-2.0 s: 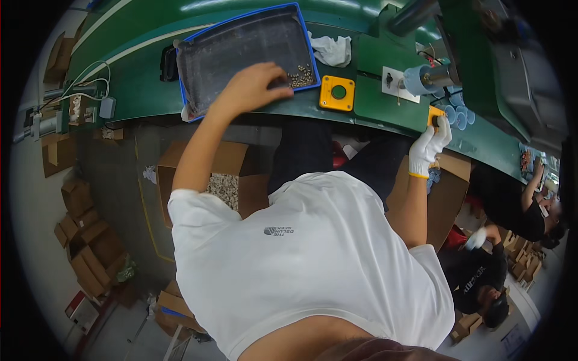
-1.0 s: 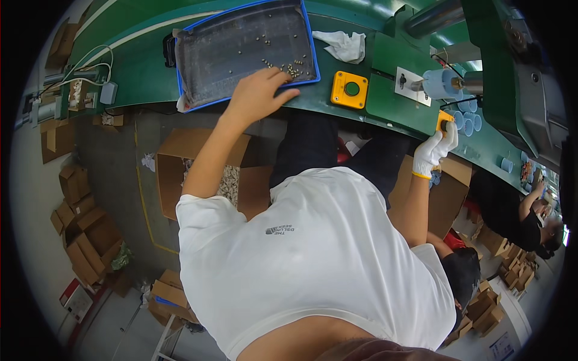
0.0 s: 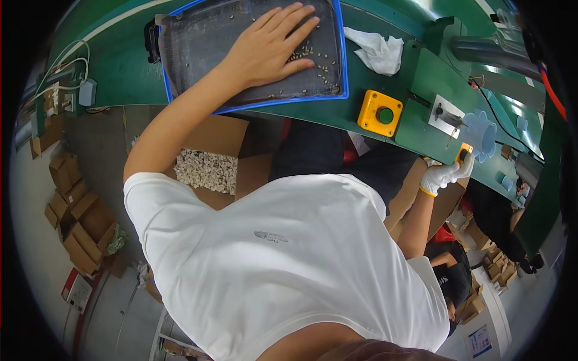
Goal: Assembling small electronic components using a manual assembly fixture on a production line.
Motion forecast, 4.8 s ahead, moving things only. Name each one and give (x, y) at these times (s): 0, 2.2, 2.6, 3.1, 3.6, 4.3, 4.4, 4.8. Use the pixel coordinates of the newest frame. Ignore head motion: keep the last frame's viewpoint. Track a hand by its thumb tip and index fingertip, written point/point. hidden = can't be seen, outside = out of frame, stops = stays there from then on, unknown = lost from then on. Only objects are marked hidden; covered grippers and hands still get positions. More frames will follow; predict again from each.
left hand: (309, 64)/(317, 17) (264, 63)/(269, 42) (259, 90)/(270, 86) (266, 71)/(268, 67) (381, 105)/(387, 103) (390, 99)/(392, 96) stops
right hand: (458, 164)/(470, 153) (457, 164)/(468, 153) (455, 159)/(466, 148) (465, 159)/(477, 159) (457, 125)/(479, 117) (495, 99)/(499, 95) (493, 106)/(496, 103) (484, 126)/(487, 125)

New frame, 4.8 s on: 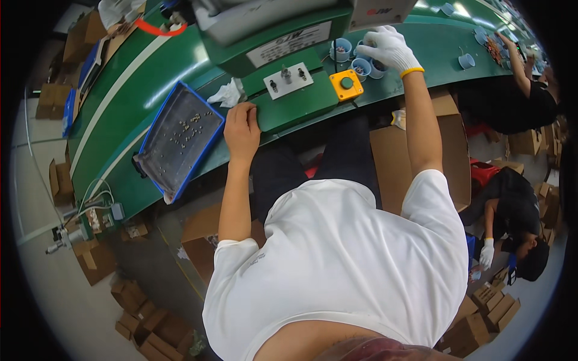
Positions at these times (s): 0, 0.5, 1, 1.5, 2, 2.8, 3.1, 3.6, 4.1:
light blue cup-shaped socket housing: (363, 47) (363, 51) (317, 63) (285, 70) stops
left hand: (253, 109)/(252, 107) (254, 111)/(253, 109) (252, 112)/(251, 109) (253, 110)/(253, 108) (249, 126)/(248, 122) (256, 102)/(256, 99) (258, 105)/(256, 102) (263, 79)/(260, 73) (280, 63)/(275, 59)
right hand: (361, 46)/(370, 42) (366, 45)/(370, 44) (308, 68)/(331, 36) (267, 81)/(284, 57) (326, 81)/(330, 66) (332, 92)/(334, 84) (331, 91)/(332, 84) (344, 89)/(348, 80) (345, 91)/(349, 81)

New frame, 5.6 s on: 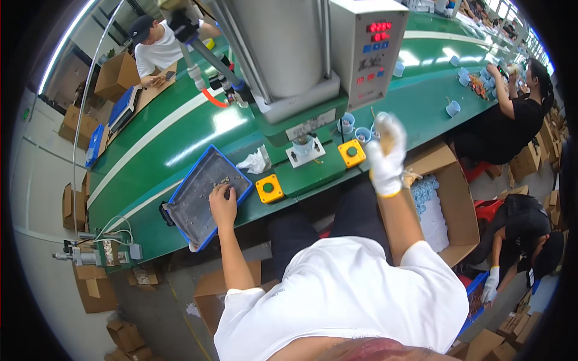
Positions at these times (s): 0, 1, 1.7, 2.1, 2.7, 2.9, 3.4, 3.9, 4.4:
light blue cup-shaped socket housing: (304, 145) (304, 145) (304, 145) (304, 145) (304, 139) (310, 135) hidden hidden hidden
light blue cup-shaped socket housing: (381, 119) (381, 119) (381, 119) (381, 119) (381, 119) (381, 119) (383, 116) (385, 113) (314, 136)
left hand: (231, 189)/(227, 186) (232, 191)/(230, 191) (227, 189)/(225, 189) (233, 190)/(230, 188) (232, 192)/(233, 187) (225, 197)/(226, 191) (214, 196)/(212, 192) (233, 186)/(231, 181) (269, 196)/(268, 185)
right hand: (369, 146)/(386, 120) (463, 251)/(530, 194) (420, 261)/(415, 243) (422, 268)/(433, 261) (300, 152)/(313, 123) (306, 144)/(316, 117) (348, 81)/(351, 78) (393, 119)/(391, 114) (304, 147)/(316, 122)

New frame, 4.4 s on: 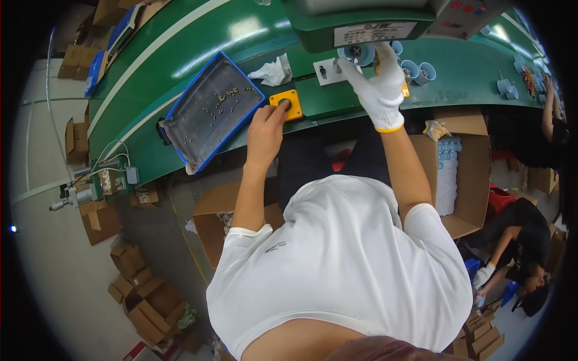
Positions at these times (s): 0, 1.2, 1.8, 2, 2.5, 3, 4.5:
light blue cup-shaped socket housing: (358, 55) (340, 59) stops
left hand: (285, 115)/(287, 102) (288, 95)/(288, 88) (322, 87)/(319, 83) (319, 89)/(314, 82) (326, 52)/(322, 41) (336, 52)/(333, 45) (293, 106)/(287, 103)
right hand: (342, 65)/(363, 39) (389, 80)/(387, 74) (392, 81)/(388, 73) (389, 81)/(387, 73) (390, 81)/(388, 74) (389, 82)/(388, 75) (387, 97)/(395, 84)

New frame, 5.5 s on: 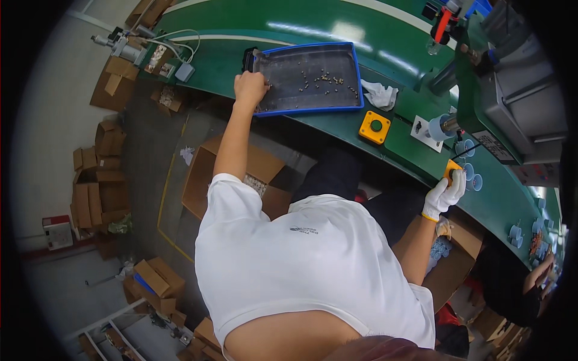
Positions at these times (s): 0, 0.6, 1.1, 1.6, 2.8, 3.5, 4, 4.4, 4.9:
light blue cup-shaped socket housing: (475, 182) (475, 182) (475, 182) hidden (440, 128) (438, 132) stops
left hand: (267, 88)/(265, 83) (292, 79)/(291, 76) (349, 113)/(351, 112) (363, 113)/(363, 116) (374, 113)/(374, 117) (369, 125)/(369, 126) (376, 121)/(375, 120) (396, 121)/(395, 118) (397, 125)/(398, 120)
right hand: (447, 179)/(457, 171) (433, 142)/(454, 131) (430, 131)/(442, 127) (504, 145)/(508, 151) (427, 126)/(448, 119) (439, 149)/(452, 145) (450, 171)/(455, 166) stops

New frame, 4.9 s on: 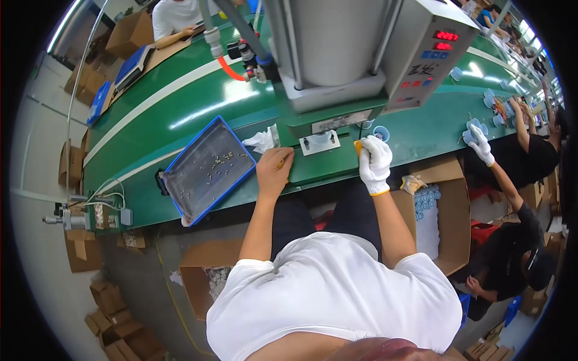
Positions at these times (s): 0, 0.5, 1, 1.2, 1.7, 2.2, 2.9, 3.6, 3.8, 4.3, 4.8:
left hand: (291, 153)/(289, 149) (314, 120)/(308, 106) (314, 123)/(310, 119) (317, 123)/(313, 117) (308, 137)/(304, 126) (279, 172)/(272, 170) (242, 158)/(242, 155) (245, 153)/(244, 152) (243, 151)/(243, 149) (231, 167)/(230, 166) (230, 160)/(228, 156)
right hand: (365, 148)/(364, 142) (366, 145)/(365, 139) (362, 147)/(363, 141) (365, 146)/(364, 141) (366, 149)/(372, 139) (362, 149)/(364, 144) (351, 158)/(351, 148) (345, 149)/(349, 137) (312, 139)/(328, 117) (320, 132)/(331, 106) (365, 112)/(377, 98)

